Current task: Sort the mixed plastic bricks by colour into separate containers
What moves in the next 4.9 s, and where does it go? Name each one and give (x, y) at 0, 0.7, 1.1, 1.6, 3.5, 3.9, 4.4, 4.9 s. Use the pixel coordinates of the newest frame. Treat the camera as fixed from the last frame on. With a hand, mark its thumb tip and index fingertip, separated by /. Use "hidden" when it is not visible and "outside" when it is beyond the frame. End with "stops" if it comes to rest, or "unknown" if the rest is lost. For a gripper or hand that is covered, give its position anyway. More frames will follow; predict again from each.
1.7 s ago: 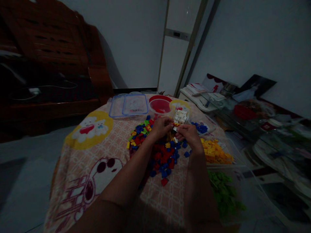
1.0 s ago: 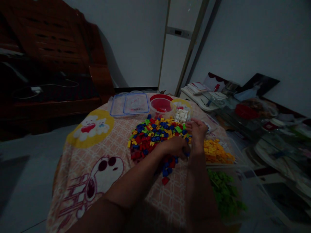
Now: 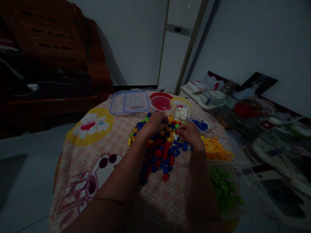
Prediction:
left hand: (165, 126)/(168, 125) (167, 124)/(168, 123) (167, 124)/(168, 123) (169, 125)/(170, 124) (171, 128)/(174, 128) (171, 127)/(173, 127) stops
right hand: (178, 132)/(177, 134) (176, 142)/(176, 135) (179, 138)/(176, 136) (178, 133)/(176, 132) (183, 140)/(180, 138) unknown

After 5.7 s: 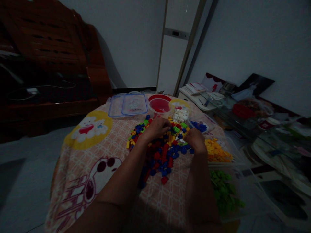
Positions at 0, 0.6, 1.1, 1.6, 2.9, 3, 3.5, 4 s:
small white brick: (181, 140) (179, 140) (180, 130) hidden hidden hidden hidden hidden
right hand: (187, 139)/(185, 138) (184, 140)/(182, 138) (181, 131)/(180, 132) (183, 123)/(185, 119) (179, 140)/(174, 137) (179, 140)/(175, 137) (177, 140)/(177, 141) (175, 133)/(176, 134)

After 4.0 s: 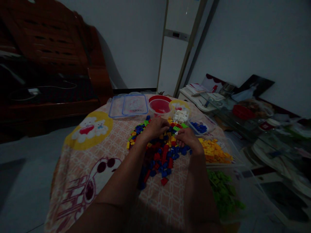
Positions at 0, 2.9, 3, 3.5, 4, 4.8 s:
left hand: (167, 129)/(169, 129) (164, 125)/(166, 125) (163, 125)/(166, 125) (162, 124)/(165, 124) (155, 122)/(157, 122) (150, 122)/(154, 122)
right hand: (175, 134)/(176, 135) (180, 144)/(178, 142) (179, 143)/(177, 143) (184, 122)/(184, 118) (181, 133)/(178, 131) (173, 153)/(173, 147)

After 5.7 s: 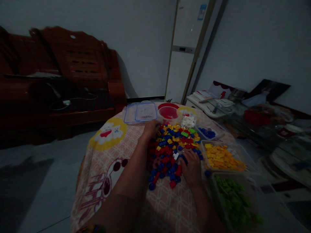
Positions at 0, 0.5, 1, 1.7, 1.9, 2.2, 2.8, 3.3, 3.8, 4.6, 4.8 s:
left hand: (158, 127)/(161, 125) (158, 128)/(161, 128) (163, 120)/(163, 118) (182, 133)/(184, 131) (183, 141)/(186, 139) (181, 142)/(184, 141) (173, 126)/(174, 126) (167, 119)/(165, 117) (165, 133)/(165, 133) (167, 138)/(170, 137) (165, 132)/(170, 131)

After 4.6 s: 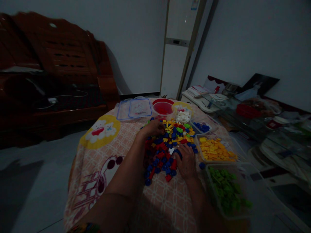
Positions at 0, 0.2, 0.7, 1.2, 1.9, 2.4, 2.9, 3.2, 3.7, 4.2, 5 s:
left hand: (161, 133)/(165, 132) (160, 128)/(165, 127) (155, 130)/(157, 130) (161, 117)/(161, 116) (154, 119)/(155, 118) (151, 132)/(151, 129) (152, 130)/(154, 128) (152, 130)/(153, 128) (155, 116)/(155, 115) (157, 117)/(159, 111) (158, 136)/(160, 134)

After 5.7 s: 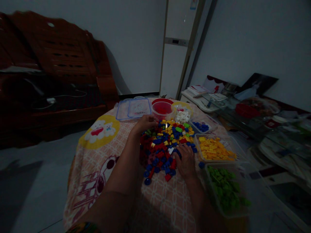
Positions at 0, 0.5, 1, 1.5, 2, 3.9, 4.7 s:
left hand: (159, 124)/(158, 123) (160, 114)/(158, 109) (160, 129)/(158, 124) (160, 129)/(160, 123) (161, 115)/(159, 112) (158, 157)/(161, 140) (152, 156)/(151, 139)
right hand: (176, 152)/(174, 148) (176, 152)/(175, 148) (176, 153)/(175, 148) (176, 152)/(175, 148) (176, 152)/(175, 148) (163, 158)/(167, 145) (180, 155)/(179, 146)

